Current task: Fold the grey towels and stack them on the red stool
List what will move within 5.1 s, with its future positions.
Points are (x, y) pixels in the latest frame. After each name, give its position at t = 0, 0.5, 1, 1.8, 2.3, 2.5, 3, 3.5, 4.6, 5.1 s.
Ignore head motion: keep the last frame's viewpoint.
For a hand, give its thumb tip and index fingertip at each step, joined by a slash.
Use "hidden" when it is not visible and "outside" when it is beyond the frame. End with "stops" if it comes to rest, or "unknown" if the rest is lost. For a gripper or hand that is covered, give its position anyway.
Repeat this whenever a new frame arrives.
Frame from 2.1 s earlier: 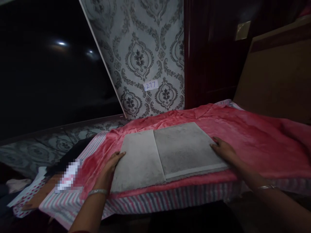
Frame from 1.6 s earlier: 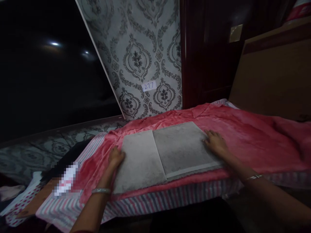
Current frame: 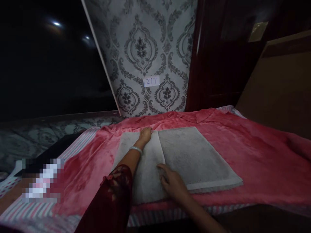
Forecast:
grey towel: (173, 162) (173, 162) (173, 162) (173, 162) (173, 162) (173, 162) (173, 162) (173, 162) (160, 166) (146, 166)
left hand: (152, 132)/(152, 130) (131, 157)/(128, 147) (114, 174)/(112, 165) (117, 182)/(118, 170) (116, 179)/(117, 169) (116, 179)/(117, 168) (125, 175)/(120, 161) (142, 169)/(139, 158) (169, 162)/(166, 150) (121, 147)/(128, 145)
right hand: (163, 177)/(157, 165) (152, 161)/(150, 150) (127, 136)/(128, 134) (127, 138)/(127, 139) (138, 144)/(138, 137) (144, 141)/(145, 134) (147, 167)/(148, 152) (171, 179)/(166, 167) (212, 150)/(213, 152) unknown

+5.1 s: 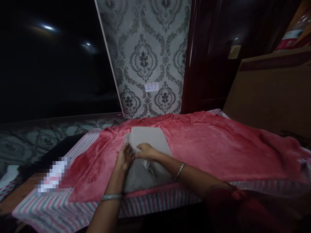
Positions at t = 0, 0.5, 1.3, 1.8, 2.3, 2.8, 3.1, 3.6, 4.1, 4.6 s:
left hand: (127, 144)/(132, 142) (137, 146)/(133, 139) (136, 145)/(133, 146) (135, 148)/(132, 147) (151, 156)/(144, 144) (151, 164)/(144, 150) (151, 169)/(146, 151) (150, 191)/(145, 166) (179, 184)/(174, 161) (176, 193)/(175, 166)

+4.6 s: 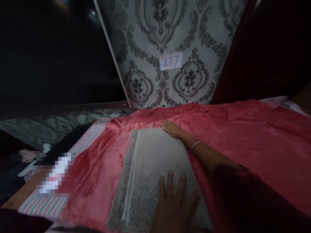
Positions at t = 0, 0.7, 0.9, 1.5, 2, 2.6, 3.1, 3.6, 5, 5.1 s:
grey towel: (158, 173) (159, 172) (159, 174) (179, 198) outside (188, 168) (177, 177) (180, 179) stops
left hand: outside/(199, 192) (126, 176)/(119, 164) (131, 179)/(121, 163) outside/(129, 195) (155, 172)/(159, 175) (141, 161)/(135, 137) (150, 148)/(147, 136) (166, 159)/(160, 144) (195, 153)/(186, 141) (183, 153)/(174, 140)
right hand: (162, 128)/(159, 125) (201, 189)/(189, 172) (200, 195)/(190, 186) (210, 218)/(206, 199) outside (233, 161)/(222, 151) (197, 145)/(193, 130) (173, 150)/(173, 139) (194, 148)/(188, 139) (195, 149)/(189, 139)

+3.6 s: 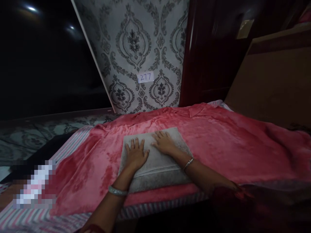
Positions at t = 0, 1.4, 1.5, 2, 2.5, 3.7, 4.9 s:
left hand: (148, 150)/(143, 140) (167, 141)/(162, 135) (159, 143)/(153, 136) (147, 150)/(143, 141) (151, 169)/(143, 156) (139, 144)/(135, 138) (124, 171)/(122, 162)
right hand: (153, 143)/(153, 135) (168, 140)/(164, 134) (169, 140)/(165, 135) (170, 142)/(166, 135) (170, 155)/(167, 145) (171, 133)/(168, 129) (169, 149)/(165, 141)

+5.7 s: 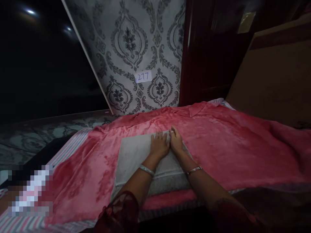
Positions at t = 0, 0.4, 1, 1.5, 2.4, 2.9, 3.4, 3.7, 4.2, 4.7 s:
grey towel: (150, 163) (150, 163) (150, 163) (150, 163) (152, 163) (154, 146) (155, 157) stops
left hand: (169, 141)/(165, 134) (136, 146)/(133, 139) (149, 151)/(147, 141) (149, 186)/(149, 165) (112, 180)/(119, 170) (113, 120)/(113, 125) (124, 138)/(124, 138) (157, 142)/(155, 134) (135, 143)/(132, 138) (162, 158)/(160, 146)
right hand: (171, 131)/(170, 125) (170, 131)/(168, 125) (170, 150)/(168, 141) (173, 162)/(170, 149) (196, 162)/(185, 157) (181, 108)/(179, 112) (175, 131)/(174, 130) (164, 136)/(162, 130) (164, 139)/(162, 133) (167, 147)/(163, 140)

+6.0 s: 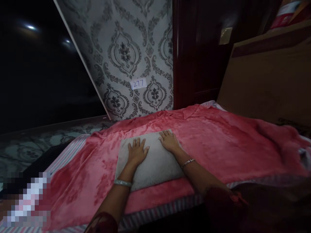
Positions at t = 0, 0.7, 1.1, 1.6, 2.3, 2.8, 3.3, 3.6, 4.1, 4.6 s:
left hand: (148, 147)/(144, 140) (159, 137)/(159, 132) (147, 141)/(145, 135) (147, 153)/(146, 143) (123, 177)/(122, 166) (131, 157)/(129, 148) (168, 140)/(168, 134) (158, 142)/(155, 137) (136, 149)/(132, 142) (151, 172)/(146, 159)
right hand: (160, 138)/(160, 133) (165, 132)/(163, 128) (163, 136)/(162, 132) (165, 138)/(162, 133) (169, 151)/(165, 143) (170, 141)/(169, 132) (179, 131)/(173, 126) (178, 132)/(175, 127) (174, 131)/(172, 126) (170, 146)/(167, 140)

